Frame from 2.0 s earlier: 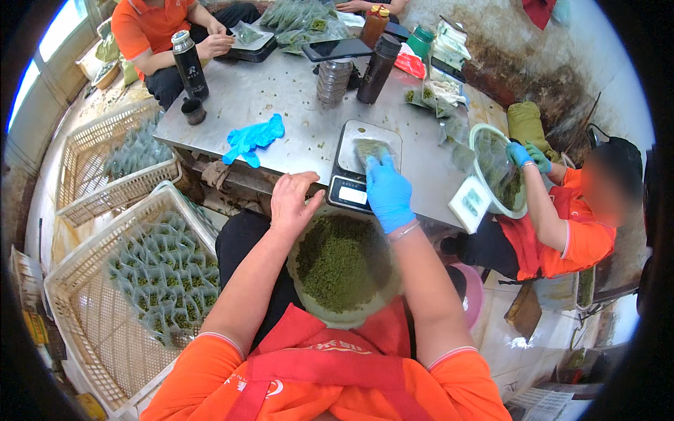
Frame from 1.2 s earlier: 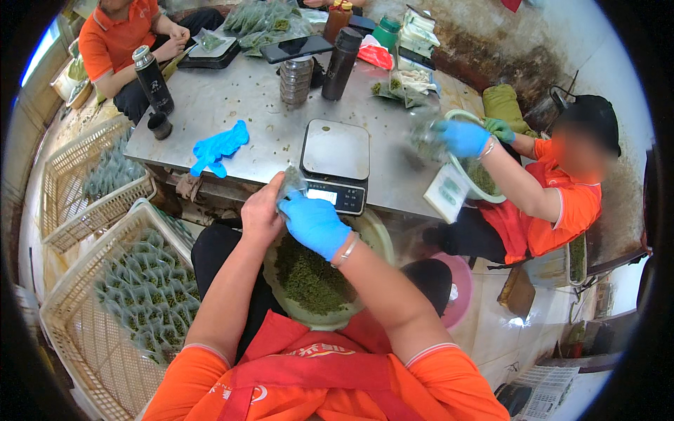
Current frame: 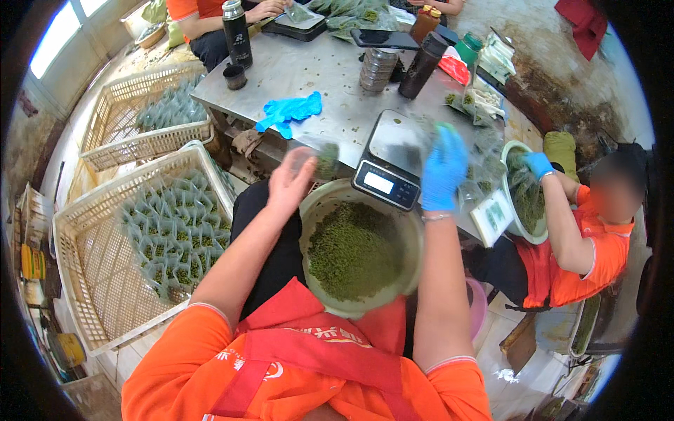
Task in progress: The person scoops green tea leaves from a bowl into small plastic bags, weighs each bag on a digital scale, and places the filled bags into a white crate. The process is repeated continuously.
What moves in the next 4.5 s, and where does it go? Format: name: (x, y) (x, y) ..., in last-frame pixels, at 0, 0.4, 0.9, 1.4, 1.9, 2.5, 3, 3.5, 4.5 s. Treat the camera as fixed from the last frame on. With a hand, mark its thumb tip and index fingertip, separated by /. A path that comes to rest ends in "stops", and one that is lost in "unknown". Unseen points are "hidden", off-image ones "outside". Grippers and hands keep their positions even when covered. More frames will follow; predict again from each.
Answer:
small plastic bag of green tea leaves: (323, 160) (160, 186) (102, 255) (127, 270) (153, 280) (154, 281) hidden hidden hidden
small plastic bag of green tea leaves: (423, 139) (396, 144) stops
left hand: (313, 162)/(306, 152) (146, 196)/(145, 186) (95, 257)/(95, 253) (121, 267)/(120, 274) (145, 274)/(135, 271) (140, 281)/(138, 283) (223, 226)/(221, 216) (335, 218)/(336, 211) (343, 239)/(340, 235)
right hand: (438, 140)/(438, 126) (426, 157)/(437, 131) (477, 157)/(469, 150) (447, 192)/(441, 175) (340, 280)/(339, 266) (359, 257)/(367, 243) (393, 180)/(392, 172) (394, 185)/(400, 173) (404, 189)/(397, 178)

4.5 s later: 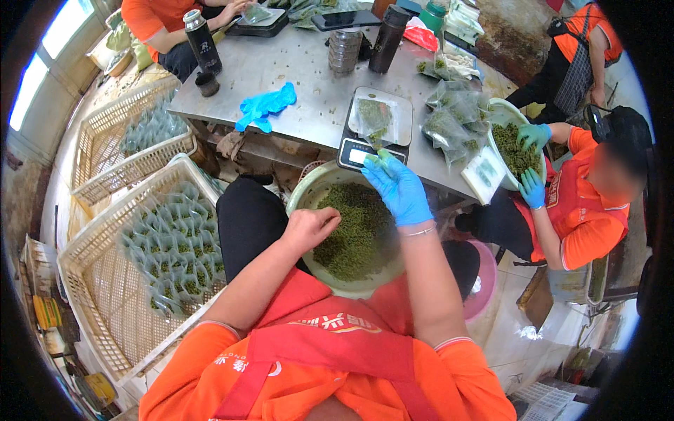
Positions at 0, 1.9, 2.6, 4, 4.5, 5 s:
left hand: (338, 221)/(335, 217) (349, 232)/(349, 224) (334, 215)/(335, 210) (338, 213)/(341, 212) (325, 202)/(326, 202) (330, 205)/(331, 206)
right hand: (389, 159)/(380, 151) (360, 231)/(358, 231) (390, 173)/(380, 164) (352, 209)/(345, 208) (360, 235)/(359, 230) (381, 193)/(376, 186)

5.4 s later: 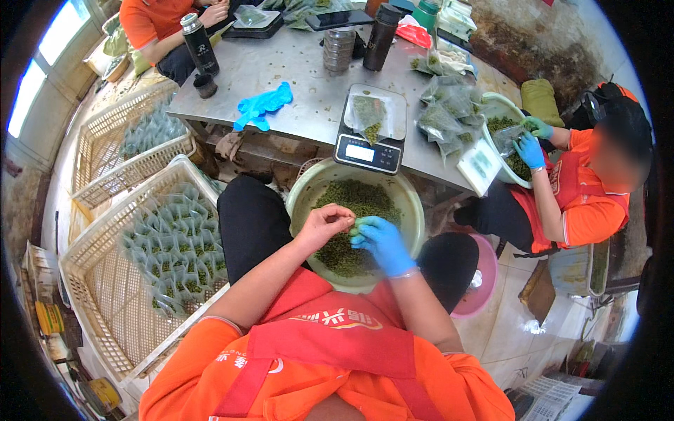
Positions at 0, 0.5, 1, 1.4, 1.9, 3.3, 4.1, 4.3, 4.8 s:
small plastic bag of green tea leaves: (369, 115) (369, 115) (369, 115) (369, 115) (369, 115) (328, 144) (323, 143) (314, 144) (111, 275)
small plastic bag of green tea leaves: hidden hidden hidden hidden hidden hidden (434, 85) (373, 109) (375, 118)
left hand: (350, 221)/(352, 218) (369, 221)/(371, 214) (373, 146)/(373, 149) (366, 190)/(368, 191) (339, 210)/(334, 208) (320, 163)/(320, 133) (329, 152)/(306, 131) (305, 145)/(297, 136) (114, 271)/(111, 272)
right hand: (366, 224)/(358, 219) (410, 228)/(405, 221) (504, 259)/(500, 248) (402, 208)/(398, 197) (364, 216)/(360, 211) (330, 162)/(326, 154) (420, 91)/(427, 79) (374, 137)/(377, 118) (350, 219)/(345, 211)

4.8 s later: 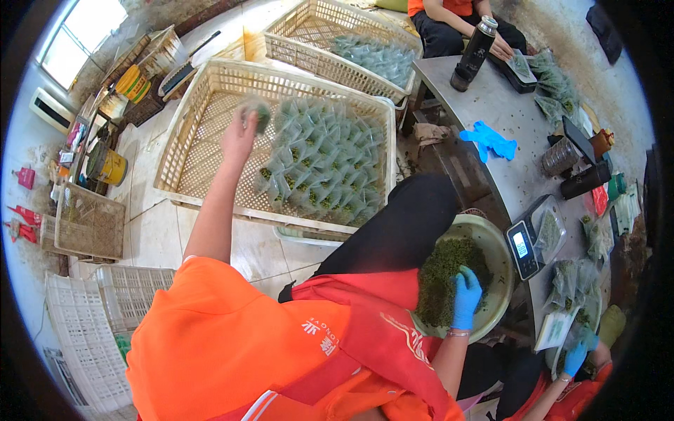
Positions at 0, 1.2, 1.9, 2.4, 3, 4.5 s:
small plastic bag of green tea leaves: (256, 116) (298, 119) hidden hidden hidden hidden
left hand: (259, 116)/(251, 113) (290, 131)/(283, 108) (472, 255)/(488, 246) (468, 280)/(472, 280) (467, 276)/(468, 273) (469, 279)/(463, 283)
right hand: (459, 276)/(462, 267) (424, 291)/(425, 290) (517, 266)/(525, 260) (485, 280)/(488, 275) (489, 291)/(489, 281) (517, 291)/(520, 282)

